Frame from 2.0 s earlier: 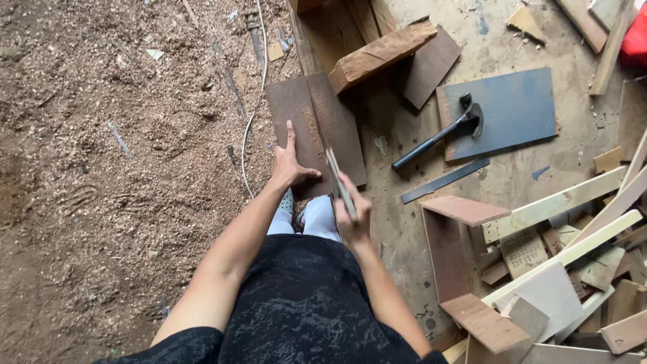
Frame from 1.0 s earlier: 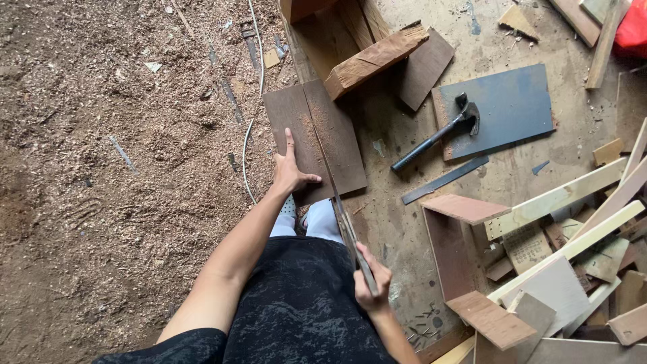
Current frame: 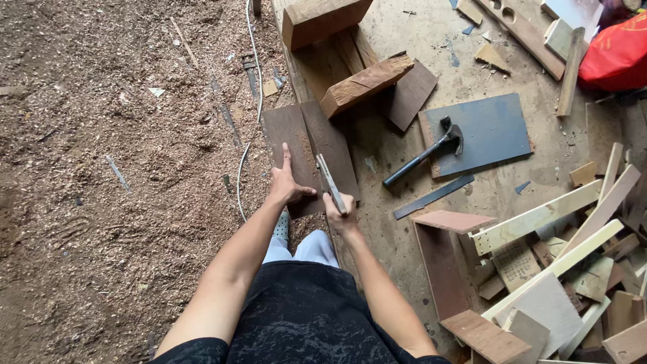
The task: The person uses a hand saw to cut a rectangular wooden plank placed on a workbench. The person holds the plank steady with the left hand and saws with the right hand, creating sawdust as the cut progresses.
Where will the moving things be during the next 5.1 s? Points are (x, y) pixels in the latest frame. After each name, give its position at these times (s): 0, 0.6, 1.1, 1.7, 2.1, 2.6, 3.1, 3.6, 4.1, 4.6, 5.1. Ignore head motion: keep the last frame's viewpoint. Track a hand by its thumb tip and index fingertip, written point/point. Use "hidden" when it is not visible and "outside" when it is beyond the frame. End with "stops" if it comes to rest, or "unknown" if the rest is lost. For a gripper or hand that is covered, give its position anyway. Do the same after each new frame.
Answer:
hand saw: (322, 169) (328, 182) (337, 216) (350, 241) (333, 207) (325, 159) (340, 223) (342, 231) (324, 166) (333, 186) (348, 235)
left hand: (314, 195)/(280, 144) (313, 199)/(282, 143) (313, 197)/(279, 139) (317, 202)/(284, 145) (315, 197)/(284, 140) (317, 196)/(285, 141) (292, 144)/(278, 166) (316, 197)/(284, 141) (316, 199)/(284, 142) (317, 202)/(285, 145) (318, 196)/(286, 146)
right hand: (328, 194)/(328, 206) (335, 212)/(335, 227) (348, 263)/(348, 271) (364, 291)/(362, 298) (341, 249)/(338, 260) (331, 189)/(330, 200) (351, 272)/(352, 280) (353, 284)/(353, 290) (331, 195)/(331, 208) (342, 216)/(343, 230) (360, 288)/(362, 296)

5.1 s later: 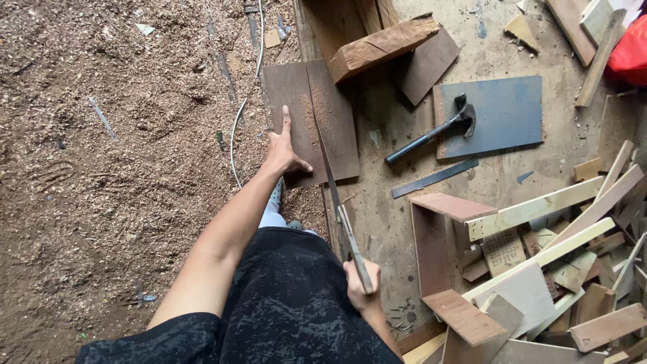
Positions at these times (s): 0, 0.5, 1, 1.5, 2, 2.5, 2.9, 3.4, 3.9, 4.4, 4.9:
hand saw: (341, 210) (325, 140) (337, 164) (342, 211) (325, 139) (333, 174) (329, 118) (323, 121) (331, 179) (337, 201) (323, 143)
left hand: (312, 166)/(281, 108) (313, 169)/(283, 105) (311, 171)/(285, 107) (313, 171)/(286, 106) (311, 168)/(281, 103) (311, 168)/(279, 106) (313, 168)/(280, 111) (301, 134)/(279, 129) (297, 132)/(273, 124) (304, 140)/(276, 106) (303, 140)/(273, 107)
right hand: (348, 264)/(350, 271) (331, 169)/(331, 181) (344, 195)/(338, 204) (345, 258)/(346, 266) (331, 175)/(327, 188) (337, 209)/(333, 217) (331, 155)/(330, 161) (321, 156)/(329, 167) (336, 214)/(338, 224) (342, 250)/(344, 259) (328, 178)/(330, 188)

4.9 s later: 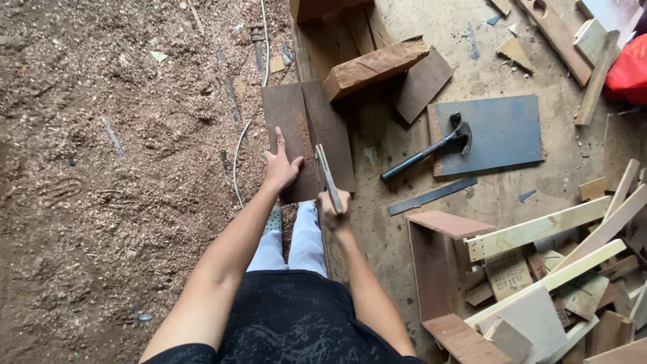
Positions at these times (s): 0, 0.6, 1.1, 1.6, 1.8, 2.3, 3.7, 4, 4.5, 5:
hand saw: (321, 160) (318, 172) (325, 193) (335, 197) (337, 178) (329, 176) (336, 197) (318, 132) (336, 201) (326, 166)
right hand: (325, 194)/(327, 204) (320, 211)/(321, 220) (330, 234)/(331, 247) (343, 246)/(355, 229) (346, 206)/(348, 193) (342, 215)/(344, 200) (345, 236)/(347, 216) (324, 158)/(327, 143) (346, 237)/(350, 217) (332, 196)/(338, 176)

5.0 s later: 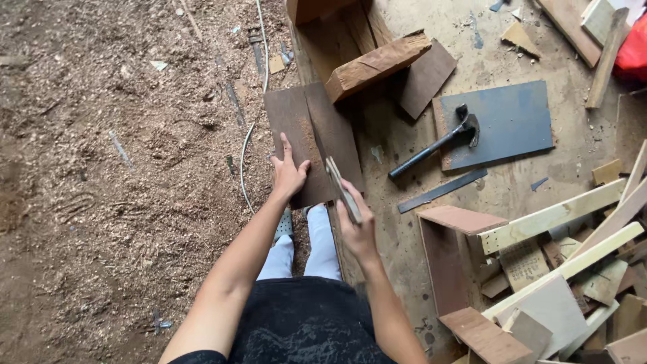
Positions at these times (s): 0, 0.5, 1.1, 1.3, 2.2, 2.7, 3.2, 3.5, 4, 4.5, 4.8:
hand saw: (332, 170) (345, 206) (335, 191) (344, 214) (326, 162) (332, 186) (343, 242) (323, 149) (339, 202) (345, 234) (324, 153)
left hand: (306, 159)/(277, 128) (307, 162)/(264, 132) (307, 160)/(281, 153) (307, 161)/(281, 154) (305, 159)/(278, 153) stops
right hand: (340, 199)/(344, 179) (353, 251)/(358, 267) (340, 230)/(343, 242) (350, 257)/(353, 270) (331, 198)/(330, 210) (336, 224)/(340, 236) (348, 291)/(352, 301) (330, 191)/(329, 197) (342, 249)/(342, 255) (350, 279)/(354, 288) (329, 188)/(329, 199)

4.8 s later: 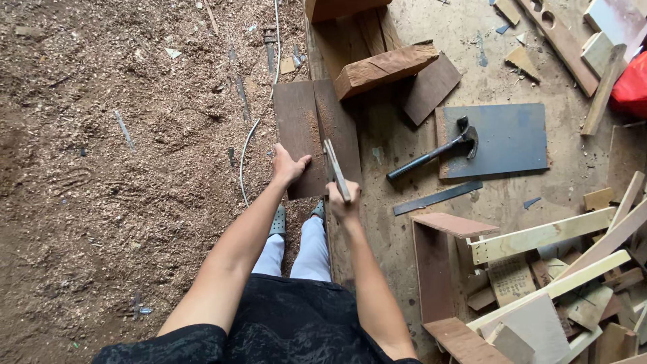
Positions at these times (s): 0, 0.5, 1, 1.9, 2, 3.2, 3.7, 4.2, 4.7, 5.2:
hand saw: (330, 155) (343, 215) (335, 207) (341, 220) (334, 173) (334, 198) (324, 157) (339, 220) (340, 236) (327, 181)
left hand: (309, 158)/(282, 149) (309, 158)/(284, 147) (308, 161)/(282, 148) (308, 161)/(282, 151) (308, 161)/(282, 152) (316, 189)/(293, 128) (314, 190)/(290, 131) stops
right hand: (331, 190)/(331, 200) (347, 268)/(350, 280) (336, 256)/(338, 266) (343, 271)/(345, 280) (333, 202)/(335, 213) (333, 236)/(337, 249) (326, 184)/(326, 193) (340, 260)/(339, 268) (343, 284)/(347, 295) (329, 220)/(328, 232)

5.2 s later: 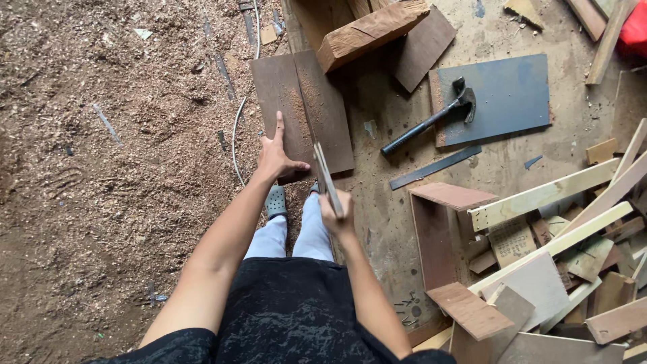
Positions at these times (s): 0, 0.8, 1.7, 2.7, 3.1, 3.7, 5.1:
hand saw: (319, 158) (331, 207) (335, 197) (324, 171) (330, 175) (333, 188) (326, 164)
right hand: (324, 198)/(324, 211) (333, 255)/(338, 266) (337, 240)/(340, 248) (329, 212)/(331, 224) (336, 213)/(337, 225) (341, 234)/(344, 245) (333, 201)/(332, 212)

